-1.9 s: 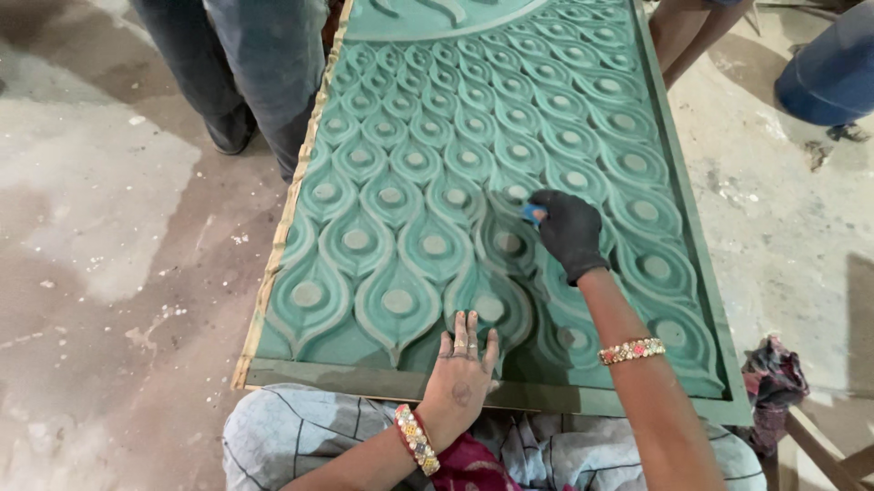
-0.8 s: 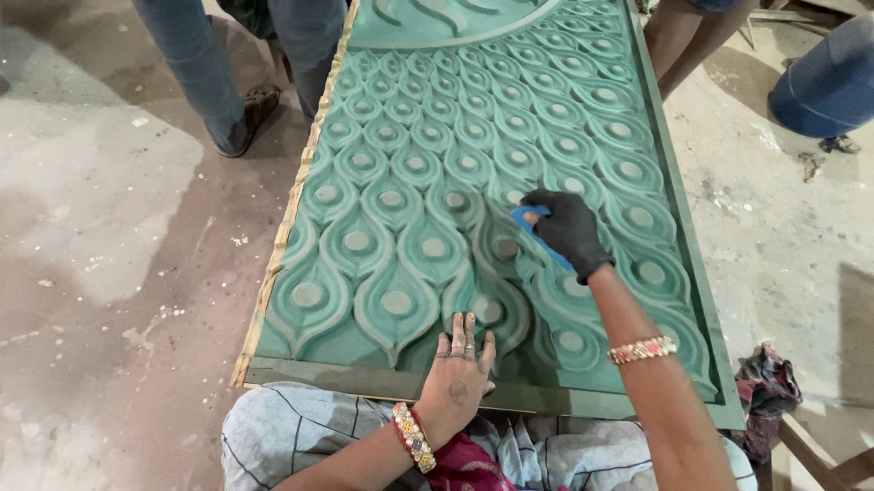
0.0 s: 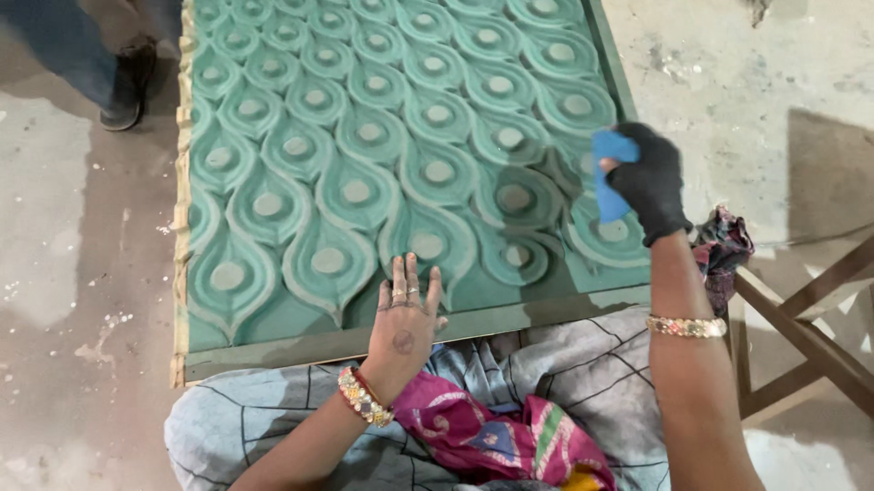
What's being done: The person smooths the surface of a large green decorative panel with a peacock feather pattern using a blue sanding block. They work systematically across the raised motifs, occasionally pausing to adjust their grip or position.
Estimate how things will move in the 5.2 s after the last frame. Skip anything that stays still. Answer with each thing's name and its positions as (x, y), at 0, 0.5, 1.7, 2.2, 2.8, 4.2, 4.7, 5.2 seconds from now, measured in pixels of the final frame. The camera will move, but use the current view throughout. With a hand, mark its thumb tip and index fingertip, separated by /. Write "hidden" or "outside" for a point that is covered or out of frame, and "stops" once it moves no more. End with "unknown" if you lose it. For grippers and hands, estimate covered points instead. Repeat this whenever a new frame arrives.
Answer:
blue sanding block: (610, 175) (552, 173) (548, 182) (542, 180) (534, 178) (547, 176) (553, 166) (553, 167)
right hand: (607, 165)/(617, 132) (556, 174)/(547, 159) (547, 182)/(543, 176) (540, 171)/(535, 174) (536, 175)/(533, 168) (555, 172)/(552, 165) (557, 164)/(555, 152) (554, 164)/(557, 149)

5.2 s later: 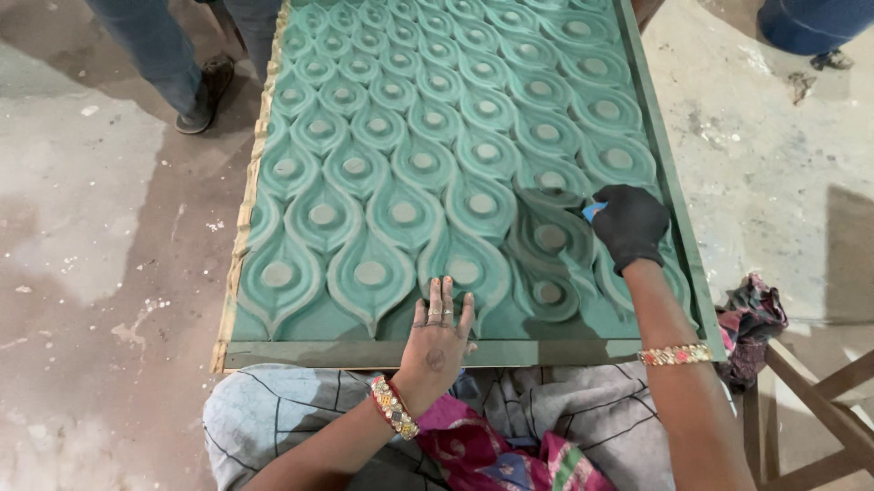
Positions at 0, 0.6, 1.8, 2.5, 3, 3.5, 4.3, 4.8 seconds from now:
blue sanding block: (593, 211) (604, 254) (587, 231) (584, 220) (580, 213) stops
left hand: (474, 343)/(465, 294) (473, 337)/(465, 287) (471, 331)/(463, 281) (472, 325)/(464, 275) (472, 322)/(461, 273) stops
right hand: (595, 209)/(599, 195) (588, 234)/(596, 214) (571, 231)/(582, 214) (571, 224)/(579, 201) stops

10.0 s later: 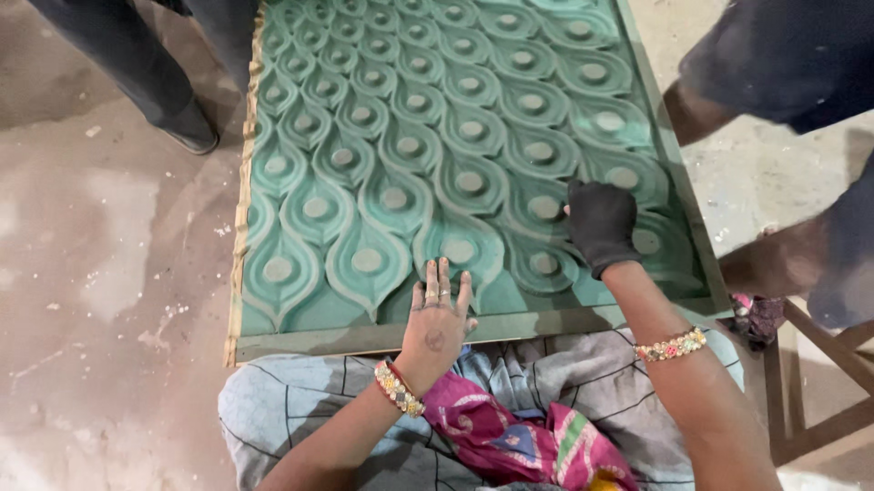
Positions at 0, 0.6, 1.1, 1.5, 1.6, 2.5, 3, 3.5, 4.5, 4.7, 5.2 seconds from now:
blue sanding block: hidden hidden hidden hidden hidden hidden outside (548, 322) (517, 341) (517, 340) (516, 332)
left hand: (474, 324)/(463, 273) (474, 330)/(461, 277) (474, 332)/(461, 279) (471, 319)/(458, 270) (470, 319)/(457, 270) (211, 363)/(280, 234) (331, 460)/(451, 330) (434, 320)/(427, 293) (445, 339)/(438, 309) (447, 334)/(439, 305) (444, 326)/(436, 299)

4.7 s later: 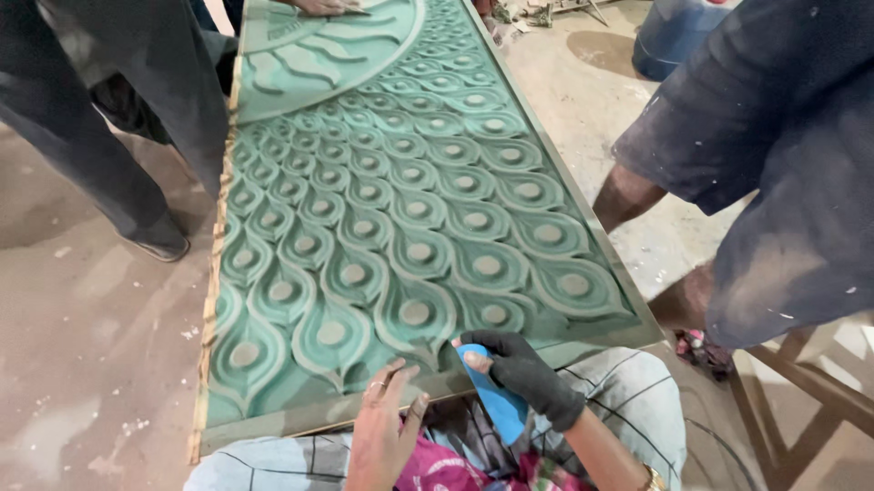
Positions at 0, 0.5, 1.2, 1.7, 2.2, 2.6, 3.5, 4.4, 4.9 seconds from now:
blue sanding block: (494, 393) (492, 385) (501, 399) (501, 399) (537, 324) (547, 279) (541, 290) hidden hidden
left hand: (423, 396)/(413, 368) (424, 397)/(413, 370) (432, 406)/(421, 376) (434, 404)/(421, 375) (435, 400)/(427, 366) (397, 325)/(388, 296) (417, 354)/(409, 321) (432, 296)/(428, 263) (417, 332)/(410, 295)
right hand: (466, 358)/(458, 344) (465, 356)/(459, 343) (472, 365)/(462, 351) (471, 365)/(462, 351) (522, 287)/(514, 272) (524, 248)/(542, 222) (518, 275)/(520, 253) (490, 248)/(487, 246) (487, 258)/(486, 253)

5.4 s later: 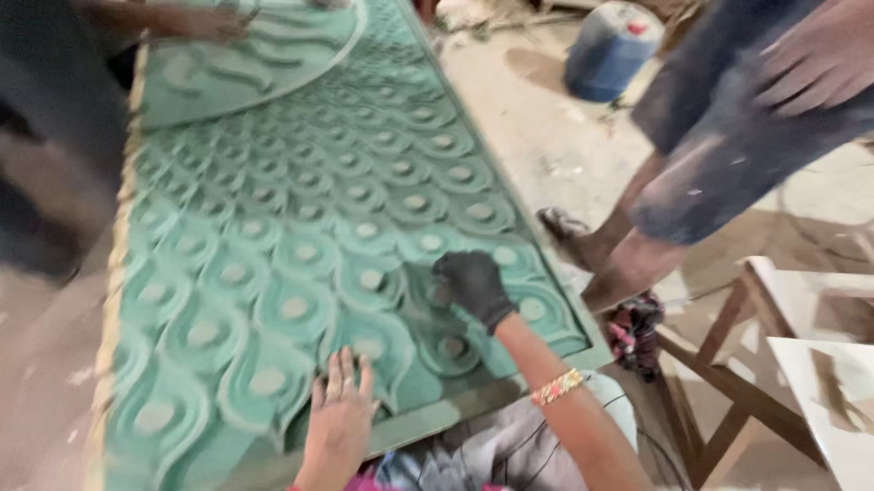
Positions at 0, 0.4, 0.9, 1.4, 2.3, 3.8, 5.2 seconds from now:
left hand: (376, 404)/(363, 356) (375, 403)/(363, 358) (375, 408)/(364, 362) (373, 405)/(363, 362) (370, 407)/(360, 362) (368, 410)/(361, 365) (367, 417)/(358, 372)
right hand: (444, 279)/(440, 275) (459, 290)/(453, 284) (463, 292)/(460, 290) (460, 292)/(453, 288) (443, 276)/(427, 257) (449, 282)/(434, 256) (449, 308)/(444, 290)

